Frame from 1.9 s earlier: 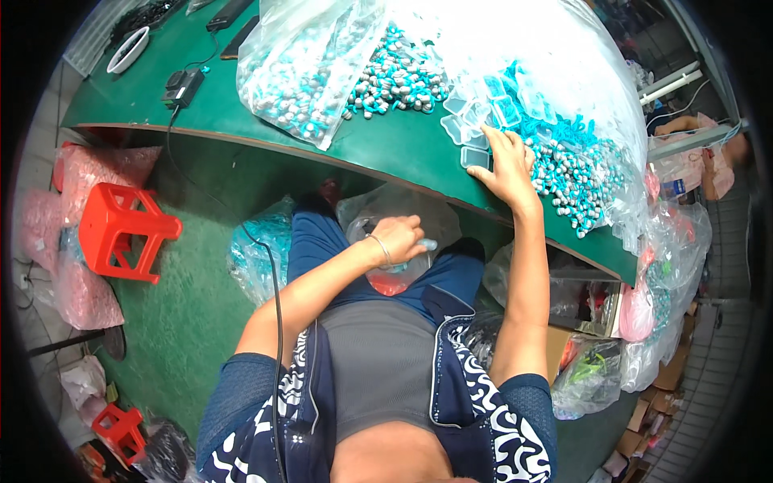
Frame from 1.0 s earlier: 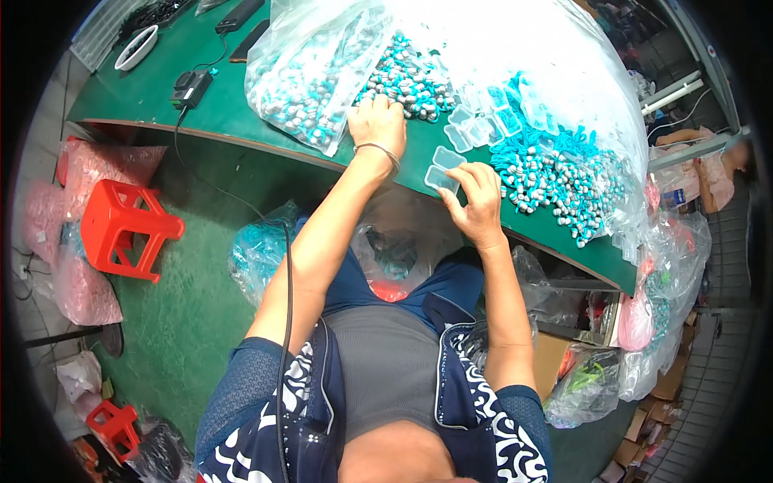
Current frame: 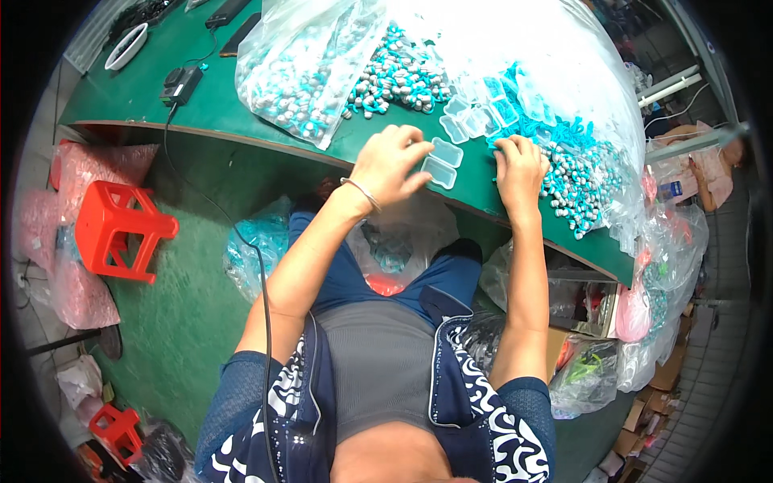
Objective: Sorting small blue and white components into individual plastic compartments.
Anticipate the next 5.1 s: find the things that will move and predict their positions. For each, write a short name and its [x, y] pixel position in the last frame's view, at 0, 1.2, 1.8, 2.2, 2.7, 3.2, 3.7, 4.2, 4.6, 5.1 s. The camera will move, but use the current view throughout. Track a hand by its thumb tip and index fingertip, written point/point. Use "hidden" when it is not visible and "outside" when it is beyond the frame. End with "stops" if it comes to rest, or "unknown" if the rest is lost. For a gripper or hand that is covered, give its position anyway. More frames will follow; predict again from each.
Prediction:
blue plastic clip: [493, 145] [453, 157] [439, 166] [443, 170] [443, 172] [443, 172] [443, 172] hidden hidden hidden
blue and white earplug: hidden [404, 137] [404, 137] [404, 137] [407, 138] [412, 138] [425, 153] [440, 173] hidden hidden
blue and white earplug: hidden hidden hidden [465, 154] [465, 154] [467, 155] [471, 156] [448, 177] [446, 178] hidden
left hand: [424, 174]/[430, 148] [432, 185]/[435, 159] [433, 185]/[435, 155] [433, 186]/[436, 155] [403, 144]/[403, 129] [408, 144]/[408, 133] [421, 157]/[421, 150] [432, 179]/[432, 173] [436, 183]/[440, 162] [434, 189]/[438, 165]
right hand: [497, 154]/[498, 145] [473, 160]/[469, 152] [449, 175]/[451, 168] [478, 159]/[478, 152] [462, 157]/[467, 154] [469, 161]/[471, 150] [473, 164]/[475, 154] [454, 180]/[453, 173] [452, 181]/[453, 174] [459, 159]/[457, 145]

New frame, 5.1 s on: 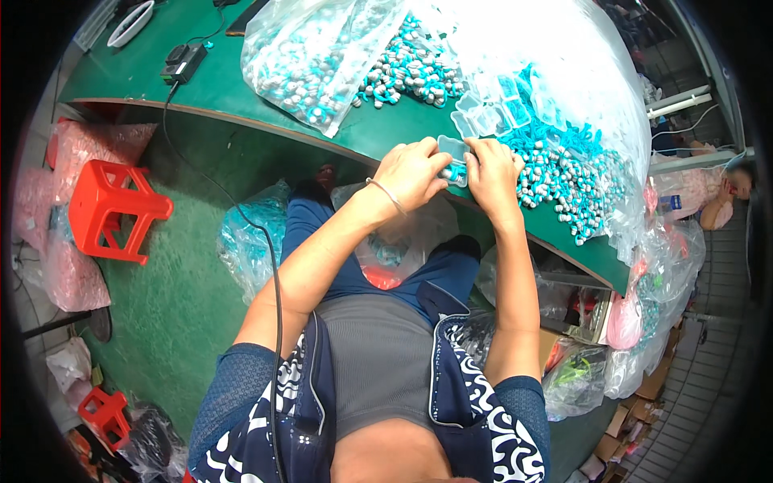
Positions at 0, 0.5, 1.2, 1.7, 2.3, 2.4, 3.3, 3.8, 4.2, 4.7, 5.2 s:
small clear plastic case: [453, 162] [454, 164] [453, 171] [451, 171] [446, 208] [436, 231] hidden hidden hidden hidden hidden
small clear plastic case: [475, 123] [475, 123] [475, 123] [475, 123] [474, 122] [472, 122] [450, 153] stops
blue plastic clip: hidden hidden hidden hidden [480, 167] [480, 167] [480, 167] [480, 166] [447, 156] stops
left hand: [441, 185]/[447, 161] [443, 184]/[448, 160] [440, 185]/[444, 169] [442, 177]/[444, 159] [440, 217]/[437, 202] [429, 238]/[426, 225] [393, 101]/[391, 87] [411, 137]/[418, 131] [418, 138]/[420, 131] stops
right hand: [467, 157]/[468, 142] [470, 155]/[474, 144] [465, 175]/[469, 164] [452, 181]/[459, 165] [490, 138]/[489, 126] [483, 136]/[483, 127] [480, 167]/[480, 161] [488, 170]/[488, 163] [455, 167]/[458, 159] [460, 158]/[461, 153] [508, 147]/[512, 133]

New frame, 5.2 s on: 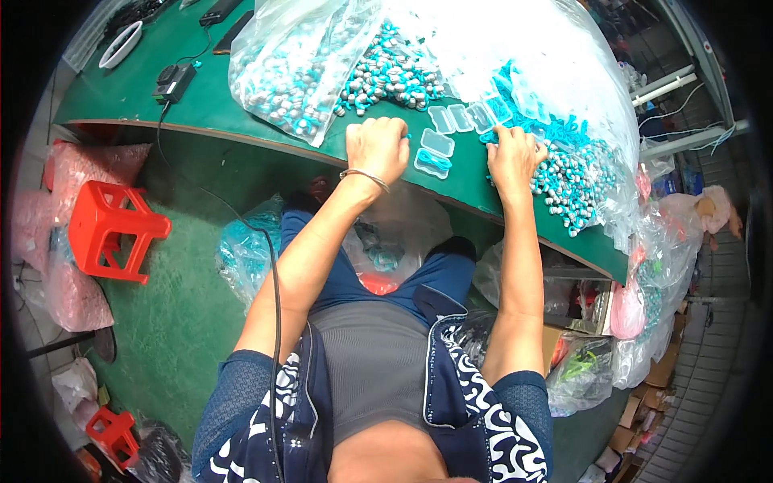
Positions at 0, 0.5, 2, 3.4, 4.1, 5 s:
left hand: [405, 144]/[401, 136] [402, 140]/[402, 128] [416, 156]/[416, 149] [420, 166]/[421, 162] [422, 172]/[429, 149] [422, 174]/[430, 128]
right hand: [493, 144]/[496, 130] [485, 145]/[487, 137] [507, 177]/[508, 173] [442, 170]/[443, 164] [458, 159]/[457, 148] [457, 157]/[455, 140]

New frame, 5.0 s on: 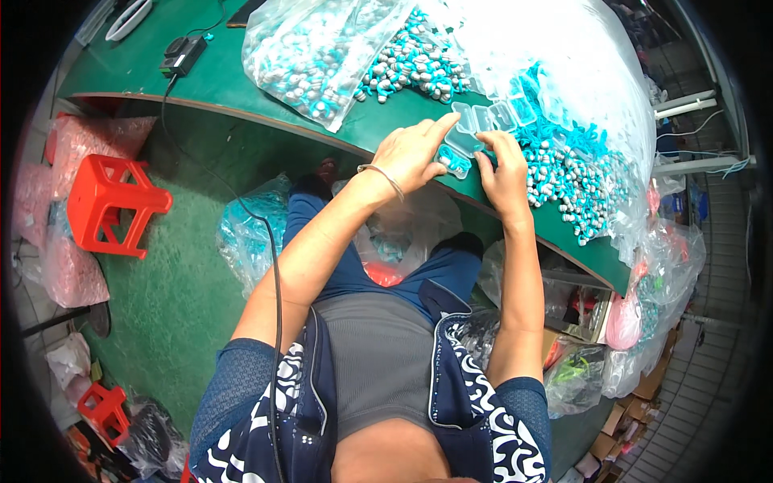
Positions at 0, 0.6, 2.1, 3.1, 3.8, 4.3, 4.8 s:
small clear plastic case: [459, 151] [457, 161] [407, 244] hidden hidden hidden hidden
small clear plastic case: [472, 118] [472, 118] [466, 118] [460, 129] [458, 140] stops
blue plastic clip: [485, 153] [485, 153] hidden [482, 152] [455, 146] [465, 154] [465, 154]
left hand: [440, 169]/[453, 122] [438, 168]/[454, 139] [404, 245]/[405, 235] [453, 152]/[447, 125] [453, 164]/[452, 135] [456, 143]/[458, 121] [439, 109]/[440, 102]
right hand: [477, 155]/[478, 138] [472, 184]/[471, 168] [467, 135]/[470, 119] [490, 159]/[488, 151] [467, 155]/[467, 146] [478, 150]/[481, 146] [518, 161]/[519, 159]

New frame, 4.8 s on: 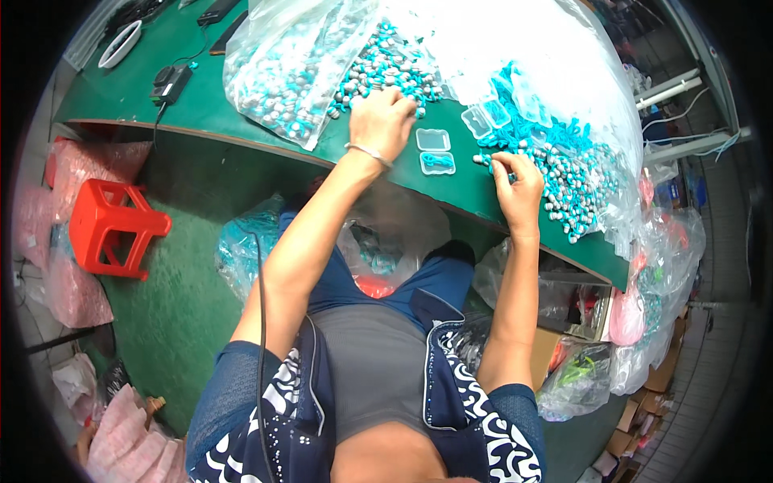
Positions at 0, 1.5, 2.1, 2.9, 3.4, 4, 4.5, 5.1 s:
small clear plastic case: [435, 151] [435, 151] [435, 151] [432, 149] [436, 151] [441, 163] stops
blue and white earplug: [419, 112] [406, 143] [427, 159] hidden hidden hidden hidden hidden
blue and white earplug: [481, 159] [459, 155] [455, 154] [438, 164] hidden hidden hidden hidden
left hand: [412, 119]/[411, 112] [400, 146]/[400, 140] [422, 165]/[425, 158] [426, 171]/[426, 152] [430, 169]/[427, 145] [429, 179]/[431, 142] [429, 178]/[433, 146] [428, 178]/[432, 149]
right hand: [495, 163]/[495, 160] [462, 163]/[465, 156] [459, 162]/[460, 158] [443, 168]/[446, 165] [448, 140]/[448, 128] [448, 168]/[452, 152] [449, 176]/[450, 156] [448, 173]/[450, 158]

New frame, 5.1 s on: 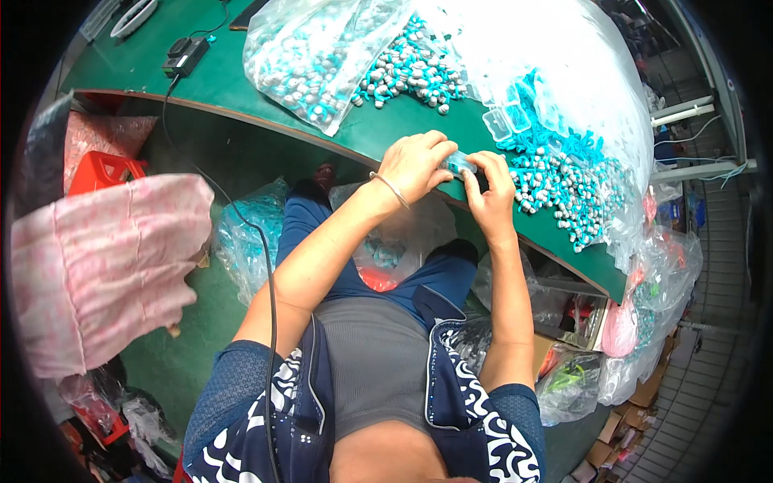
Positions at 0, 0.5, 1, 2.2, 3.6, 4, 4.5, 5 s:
small clear plastic case: [460, 165] [458, 166] [456, 169] [429, 218] [451, 175] [430, 222] hidden hidden
left hand: [446, 176]/[453, 148] [448, 177]/[453, 150] [448, 178]/[447, 156] [422, 230]/[422, 206] [445, 185]/[453, 156] [419, 238]/[426, 214] [374, 257]/[380, 244] [434, 226]/[440, 218]
right hand: [467, 173]/[471, 159] [469, 175]/[470, 162] [464, 178]/[465, 164] [453, 186]/[454, 172] [460, 180]/[465, 158] [466, 176]/[469, 160] [463, 177]/[466, 163] [462, 173]/[462, 166]

